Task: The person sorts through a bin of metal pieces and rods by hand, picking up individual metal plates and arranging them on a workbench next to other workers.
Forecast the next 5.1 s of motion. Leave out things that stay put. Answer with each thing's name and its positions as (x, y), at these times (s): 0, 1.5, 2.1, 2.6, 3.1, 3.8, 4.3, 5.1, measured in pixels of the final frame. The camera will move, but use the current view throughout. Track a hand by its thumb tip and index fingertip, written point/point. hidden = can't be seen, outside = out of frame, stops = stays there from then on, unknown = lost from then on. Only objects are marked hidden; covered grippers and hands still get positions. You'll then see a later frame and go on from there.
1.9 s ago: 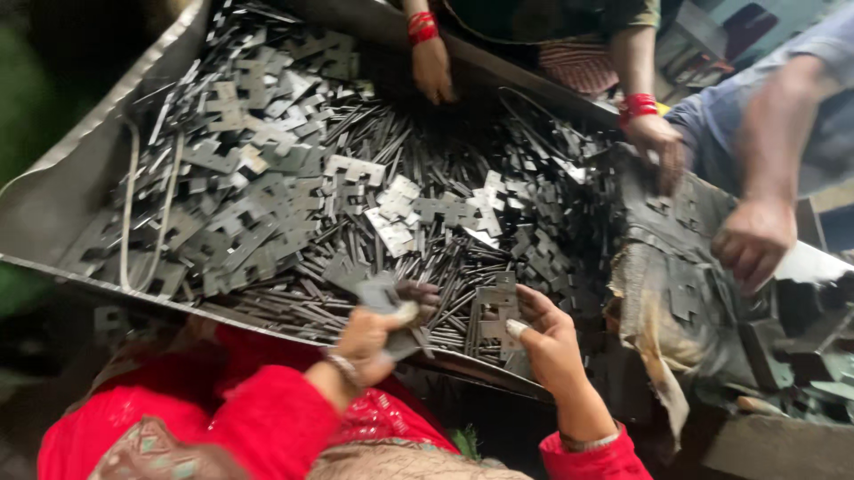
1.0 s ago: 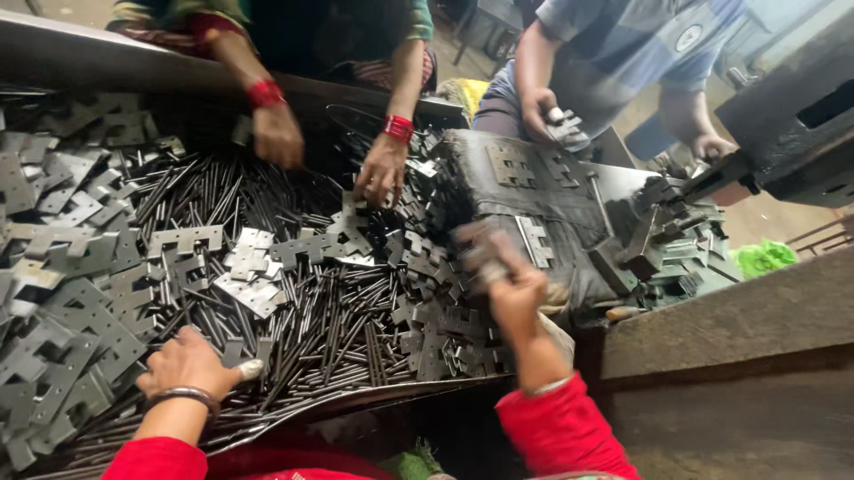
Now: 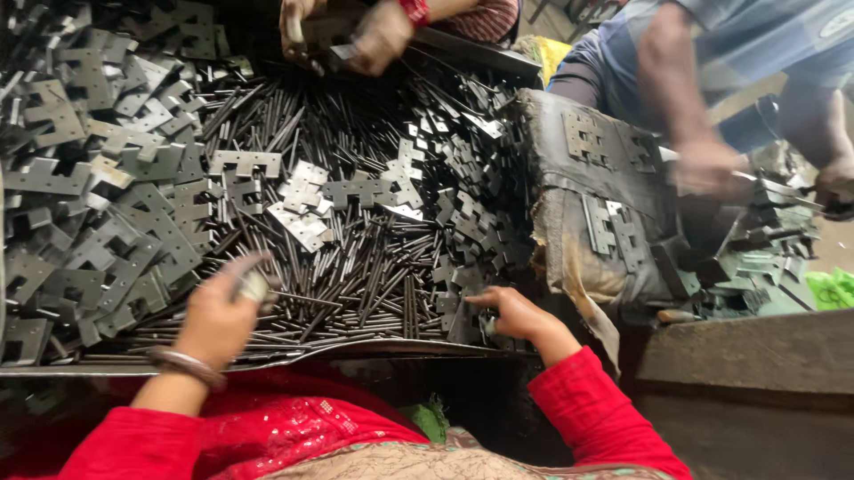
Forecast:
notched steel hinge plate: (251, 284) (268, 310) (268, 307) (268, 306) (267, 310) (268, 312) stops
notched steel hinge plate: hidden (461, 276) (483, 308) (374, 244) stops
notched steel hinge plate: hidden hidden hidden hidden hidden (453, 307) (453, 312) (332, 275)
left hand: (255, 282)/(263, 258) (264, 315)/(275, 294) (266, 312)/(273, 300) (264, 315)/(271, 299) (265, 316)/(275, 297) (267, 320)/(276, 303) (268, 323)/(276, 308) (273, 334)/(269, 308)
right hand: (495, 327)/(465, 297) (454, 297)/(479, 263) (491, 315)/(487, 277) (462, 311)/(482, 279) (453, 321)/(475, 282) (470, 324)/(471, 295) (463, 335)/(449, 302) (486, 342)/(522, 283)

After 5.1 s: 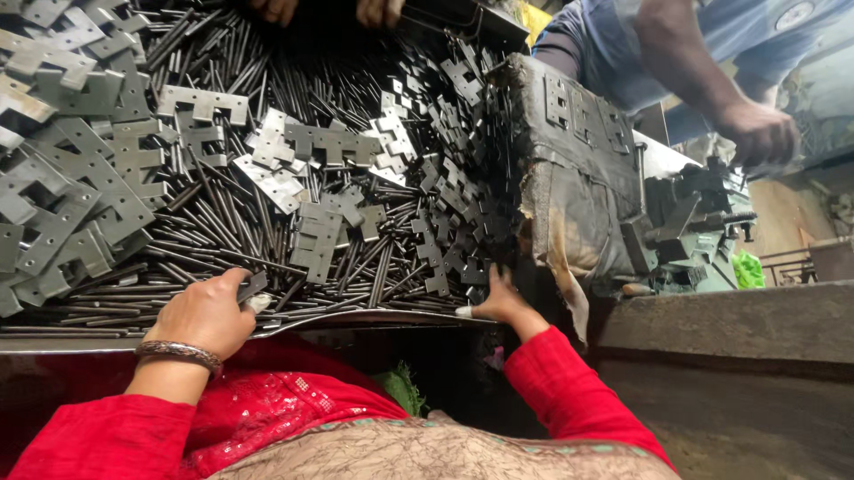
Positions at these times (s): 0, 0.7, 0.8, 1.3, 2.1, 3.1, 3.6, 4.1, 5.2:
notched steel hinge plate: (252, 285) (255, 289) (256, 290) (256, 292) (253, 293) (253, 289) (172, 270) (170, 304) (237, 254)
notched steel hinge plate: hidden (475, 274) (475, 278) (469, 256) (337, 211) stops
notched steel hinge plate: hidden hidden hidden hidden hidden (444, 272) (409, 227) (386, 256) (249, 256)
left hand: (251, 303)/(244, 275) (258, 304)/(247, 277) (258, 305)/(247, 278) (252, 306)/(246, 279) (251, 310)/(244, 281) (233, 309)/(232, 298) (205, 282)/(197, 266) (209, 288)/(210, 268) (282, 256)/(279, 224)
right hand: (461, 315)/(496, 259) (494, 288)/(500, 256) (498, 284)/(499, 267) (492, 254)/(489, 237) (502, 296)/(507, 277) (452, 289)/(460, 271) (416, 226)/(418, 208) (399, 260)/(389, 239) (298, 292)/(281, 230)

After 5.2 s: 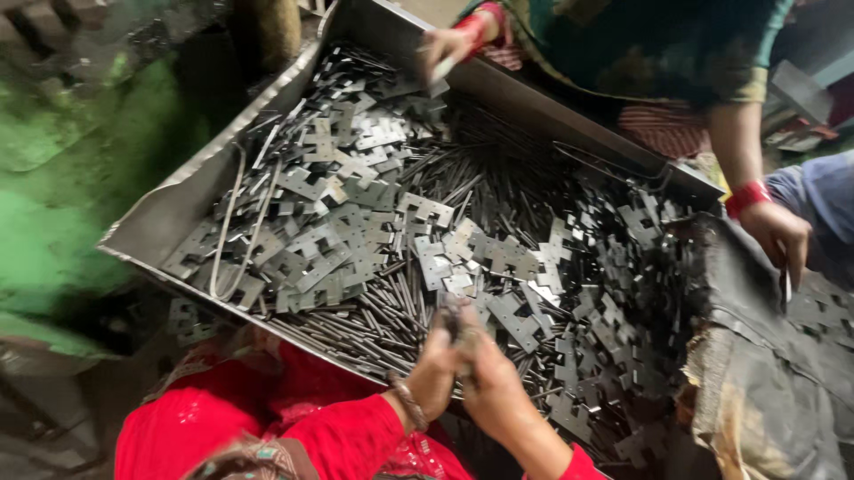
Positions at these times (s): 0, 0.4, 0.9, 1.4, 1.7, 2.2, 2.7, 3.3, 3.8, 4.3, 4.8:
notched steel hinge plate: (450, 320) (635, 352) (743, 359) (792, 390) (792, 390) hidden hidden hidden hidden hidden hidden
notched steel hinge plate: (485, 327) (485, 327) (485, 327) (485, 327) (485, 327) (485, 327) (485, 327) (485, 327) (493, 347) (499, 363) (495, 357)
notched steel hinge plate: (514, 320) (514, 320) (514, 320) (541, 328) (579, 345) (502, 333) (691, 340) (794, 407) (794, 407) (794, 407) hidden
notched steel hinge plate: (456, 324) (632, 357) (747, 367) (799, 393) (799, 393) hidden hidden hidden hidden hidden hidden
notched steel hinge plate: hidden hidden (390, 260) (431, 268) (460, 343) (463, 340) (685, 347) (787, 403) (787, 403) (787, 403) hidden
notched steel hinge plate: hidden hidden hidden hidden hidden hidden (332, 243) (439, 315) (385, 245) (450, 322) (381, 298)
left hand: (471, 331)/(469, 307) (379, 287)/(373, 261) (406, 291)/(408, 292) (437, 293)/(449, 264) (438, 333)/(437, 337) (465, 325)/(480, 316) (371, 269)/(352, 257) (434, 301)/(437, 300) (425, 273)/(430, 256) (439, 320)/(444, 312) (394, 280)/(400, 272)
right hand: (465, 365)/(470, 311) (652, 338)/(638, 319) (723, 355)/(749, 336) (527, 334)/(543, 319) (560, 347)/(566, 333) (513, 348)/(508, 308) (693, 368)/(707, 345) (561, 330)/(537, 302) (520, 368)/(488, 340) (508, 391)/(496, 364) (495, 375)/(481, 340)

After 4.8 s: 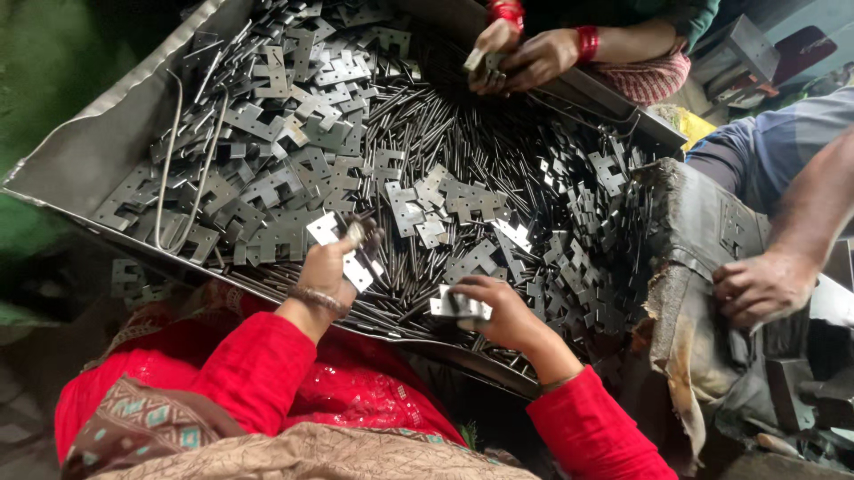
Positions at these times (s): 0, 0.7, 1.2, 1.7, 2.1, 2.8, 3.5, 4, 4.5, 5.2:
notched steel hinge plate: (459, 304) (495, 278) (478, 274) (554, 282) (768, 346) (741, 323) (741, 323) (741, 323) hidden hidden
notched steel hinge plate: (340, 249) (374, 276) (410, 295) (546, 288) (760, 350) (732, 316) (732, 316) hidden hidden hidden
notched steel hinge plate: hidden hidden hidden hidden (308, 198) (346, 207) (379, 248) (430, 288) (696, 264) (714, 299)
notched steel hinge plate: hidden hidden hidden hidden hidden (497, 268) (525, 282) (441, 303) (701, 270) (725, 301)
notched steel hinge plate: hidden hidden hidden hidden hidden hidden hidden hidden (293, 198) (362, 178)
left hand: (354, 231)/(361, 222) (390, 267)/(401, 249) (418, 279)/(432, 264) (359, 269)/(341, 252) (326, 245)/(305, 212) (377, 237)/(384, 200) (385, 265)/(388, 260) (458, 288)/(454, 274) (312, 243)/(297, 207) (367, 203)/(360, 173)
right hand: (461, 322)/(447, 289) (491, 301)/(496, 263) (496, 289)/(488, 261) (563, 290)/(550, 267) (765, 346)/(775, 326) (528, 297)/(511, 269) (534, 295)/(531, 288) (456, 326)/(448, 293) (690, 288)/(708, 264) (455, 286)/(460, 251)

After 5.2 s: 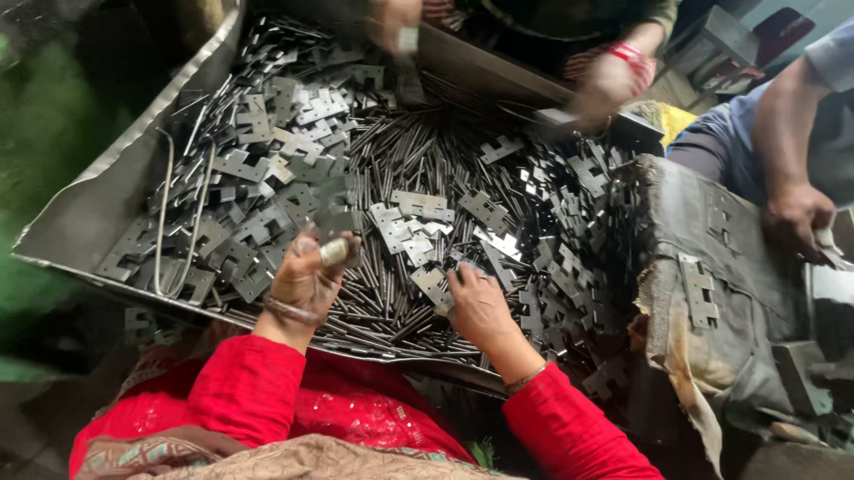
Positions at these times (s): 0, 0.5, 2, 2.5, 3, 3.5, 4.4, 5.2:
notched steel hinge plate: (331, 217) (382, 287) (533, 280) (696, 274) (731, 318) (731, 318) (731, 318) hidden
notched steel hinge plate: (462, 271) (471, 273) (541, 292) (700, 279) (738, 321) (738, 321) (738, 321) hidden
notched steel hinge plate: hidden hidden hidden (310, 243) (403, 291) (392, 243) (453, 288) (728, 306)
notched steel hinge plate: hidden hidden hidden hidden hidden (516, 312) (468, 314) (735, 310)
left hand: (347, 238)/(338, 212) (373, 277)/(373, 278) (445, 290)/(430, 268) (338, 282)/(335, 266) (391, 297)/(402, 280) (396, 273)/(408, 232) (451, 288)/(441, 282) (315, 255)/(298, 241)
right hand: (447, 308)/(448, 274) (473, 313)/(467, 298) (554, 299)/(550, 272) (674, 288)/(684, 267) (482, 278)/(482, 260) (510, 318)/(508, 306) (476, 321)/(474, 288) (550, 268)/(553, 248)

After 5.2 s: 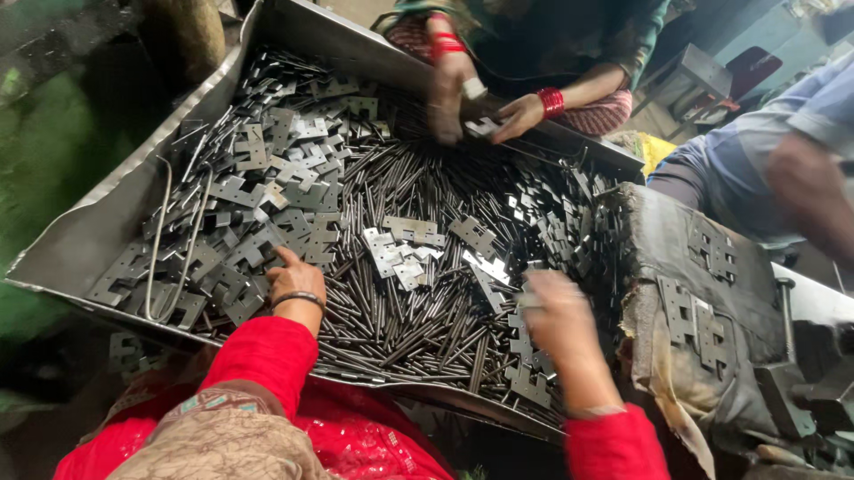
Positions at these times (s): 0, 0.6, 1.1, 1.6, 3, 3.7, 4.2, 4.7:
notched steel hinge plate: (264, 247) (397, 255) (412, 313) (413, 322) (695, 324) (695, 324) (695, 324) hidden
notched steel hinge plate: hidden (496, 300) (514, 350) (492, 329) (701, 326) (701, 326) (701, 326) hidden
notched steel hinge plate: hidden hidden hidden hidden (367, 327) (388, 335) (375, 300) (510, 283)
notched steel hinge plate: (474, 236) (474, 236) (474, 236) (474, 236) (472, 235) (471, 239) (476, 289) (510, 294)
left hand: (310, 283)/(294, 268) (377, 269)/(377, 252) (396, 311)/(398, 310) (428, 310)/(434, 296) (377, 318)/(358, 310) (363, 331)/(373, 328) (393, 293)/(400, 292) (381, 284)/(380, 272)
right hand: (538, 298)/(540, 279) (510, 313)/(502, 295) (547, 339)/(530, 339) (496, 330)/(501, 304) (479, 262)/(479, 236) (490, 261)/(484, 248) (490, 304)/(479, 284) (526, 301)/(522, 279)

